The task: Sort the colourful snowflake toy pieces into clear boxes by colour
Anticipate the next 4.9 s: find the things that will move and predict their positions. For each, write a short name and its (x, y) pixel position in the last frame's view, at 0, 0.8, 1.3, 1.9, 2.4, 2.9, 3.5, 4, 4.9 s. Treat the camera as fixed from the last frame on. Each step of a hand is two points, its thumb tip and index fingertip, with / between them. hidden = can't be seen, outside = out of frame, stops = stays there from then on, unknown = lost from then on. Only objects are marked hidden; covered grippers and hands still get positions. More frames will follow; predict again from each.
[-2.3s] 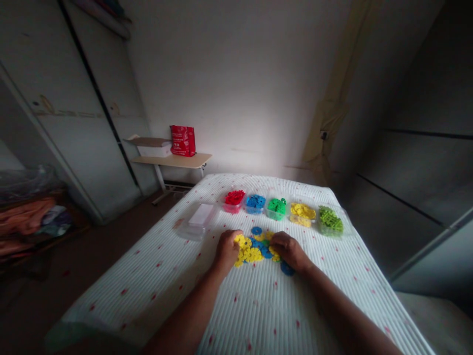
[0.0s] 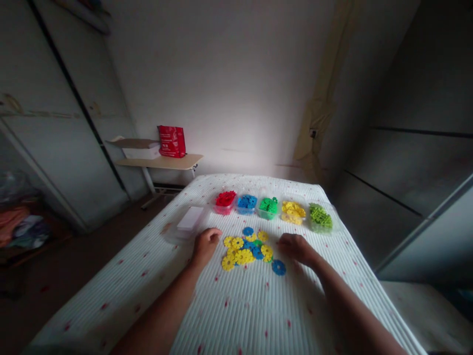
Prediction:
yellow snowflake piece: (262, 237) (266, 244) (263, 235) (289, 208) hidden hidden hidden hidden hidden
blue snowflake piece: (279, 267) (279, 267) (279, 267) (279, 267) (279, 267) (278, 266) (261, 250) (253, 222) hidden
left hand: (216, 237)/(222, 235) (217, 238)/(224, 236) (217, 238)/(224, 236) (217, 237)/(224, 236) (217, 238)/(224, 236) (217, 238)/(224, 236) (216, 238)/(224, 236) (217, 238)/(224, 236) (236, 245)/(229, 240)
right hand: (282, 246)/(280, 249) (267, 244)/(271, 245) (266, 238)/(263, 234) (291, 213)/(289, 209) (286, 237)/(283, 240) (285, 270)/(283, 265) (264, 257)/(257, 250) (257, 226)/(255, 224) (275, 236)/(273, 239)

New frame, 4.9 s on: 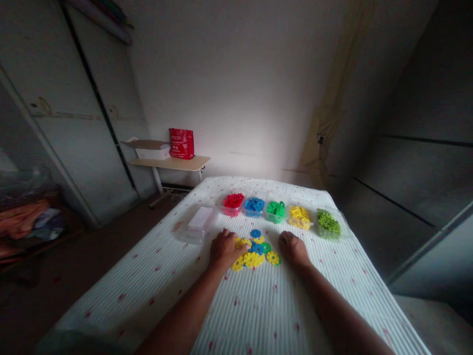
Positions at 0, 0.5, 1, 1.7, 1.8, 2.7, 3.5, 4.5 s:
yellow snowflake piece: (244, 245) (239, 241) (259, 235) hidden hidden hidden hidden hidden
yellow snowflake piece: (273, 257) (273, 257) (273, 257) (273, 257) (273, 257) (285, 249) (277, 239) (258, 234)
left hand: (244, 246)/(237, 241) (237, 245)/(237, 243) (261, 230)/(260, 230) (241, 231)/(246, 231) (233, 237)/(238, 237) stops
right hand: (283, 239)/(280, 243) (285, 240)/(281, 241) (305, 257)/(301, 260) (298, 257)/(296, 261) (291, 257)/(290, 260) (285, 251)/(285, 249) (278, 240)/(273, 236) (262, 234)/(259, 228)

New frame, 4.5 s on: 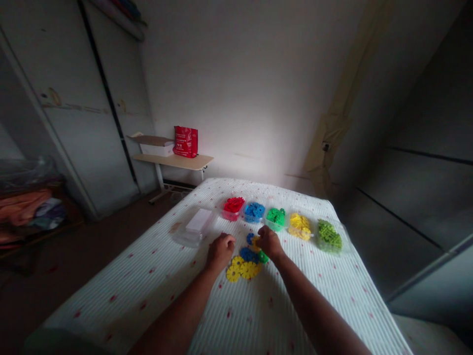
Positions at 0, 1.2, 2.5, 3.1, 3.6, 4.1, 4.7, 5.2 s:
yellow snowflake piece: (256, 243) (278, 238) hidden hidden hidden hidden hidden hidden
green snowflake piece: (264, 257) (264, 257) (265, 257) (281, 261) (282, 268) (278, 217) hidden hidden
green snowflake piece: (280, 264) (280, 264) (280, 264) (282, 265) (284, 270) (279, 219) hidden hidden
blue snowflake piece: (251, 239) (251, 239) (251, 239) (251, 239) (251, 239) (251, 239) (251, 239) (257, 250)
left hand: (230, 243)/(236, 244) (230, 244)/(236, 244) (260, 258)/(267, 256) (280, 261)/(284, 261) (280, 268)/(286, 271) (279, 222)/(279, 220) (225, 245)/(231, 245) (222, 246)/(229, 245)
right hand: (260, 243)/(257, 236) (282, 237)/(279, 241) (293, 255)/(289, 258) (294, 254)/(290, 256) (296, 254)/(291, 256) (296, 254)/(291, 254) (285, 253)/(280, 250) (258, 252)/(251, 242)

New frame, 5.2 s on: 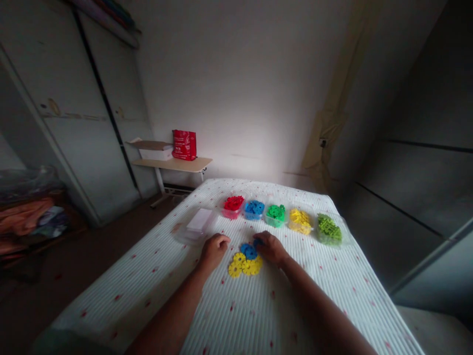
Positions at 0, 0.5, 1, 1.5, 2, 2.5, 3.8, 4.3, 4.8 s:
blue snowflake piece: (256, 243) (253, 248) (254, 251) (254, 223) hidden hidden hidden hidden hidden
small bunch of yellow snowflake pieces: (256, 263) (256, 263) (256, 263) (256, 263) (256, 263) (256, 264) (302, 216) hidden hidden
left hand: (223, 243)/(231, 242) (223, 243)/(230, 243) (224, 243)/(231, 242) (224, 243)/(231, 242) (225, 244)/(232, 243) (229, 248)/(233, 246) (229, 247)/(233, 247) (228, 247)/(233, 247) (244, 252)/(243, 247)
right hand: (259, 248)/(252, 238) (256, 255)/(250, 247) (256, 260)/(252, 252) (259, 227)/(257, 226) (261, 245)/(258, 245) (259, 266)/(256, 260) (303, 218)/(303, 210) (281, 250)/(278, 254) (279, 249)/(278, 253)

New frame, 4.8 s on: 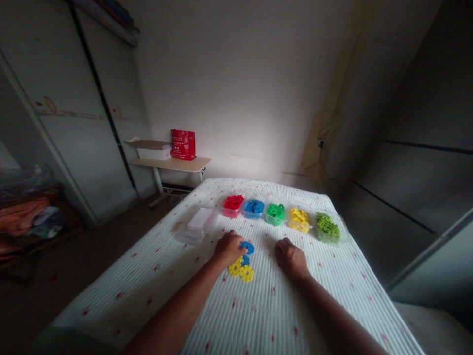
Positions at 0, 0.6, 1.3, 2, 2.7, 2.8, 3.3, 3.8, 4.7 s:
blue snowflake piece: (248, 248) (256, 211) hidden hidden hidden hidden hidden hidden hidden
blue snowflake piece: (245, 260) (245, 260) (245, 260) (251, 248) hidden hidden hidden hidden hidden
bunch of yellow snowflake pieces: (239, 269) (239, 269) (239, 269) (239, 269) (239, 269) (240, 267) (238, 265) (249, 271) (301, 217)
left hand: (245, 250)/(244, 245) (257, 214)/(255, 212) (221, 239)/(227, 238) stops
right hand: (279, 247)/(278, 251) (279, 247)/(278, 252) (256, 255)/(253, 257) (254, 243)/(255, 243) (238, 263)/(238, 249) (234, 271)/(235, 254) (233, 271)/(233, 257) (247, 270)/(242, 261) (303, 207)/(304, 202)

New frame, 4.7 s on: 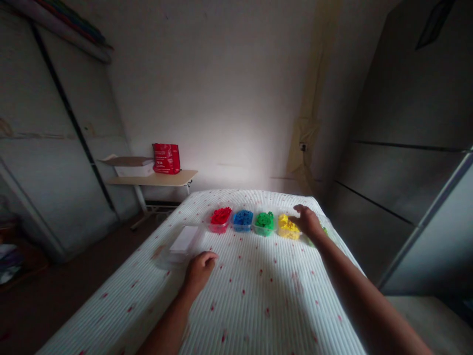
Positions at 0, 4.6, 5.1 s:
left hand: (212, 259)/(218, 259) (191, 260)/(180, 238) (188, 267)/(183, 242)

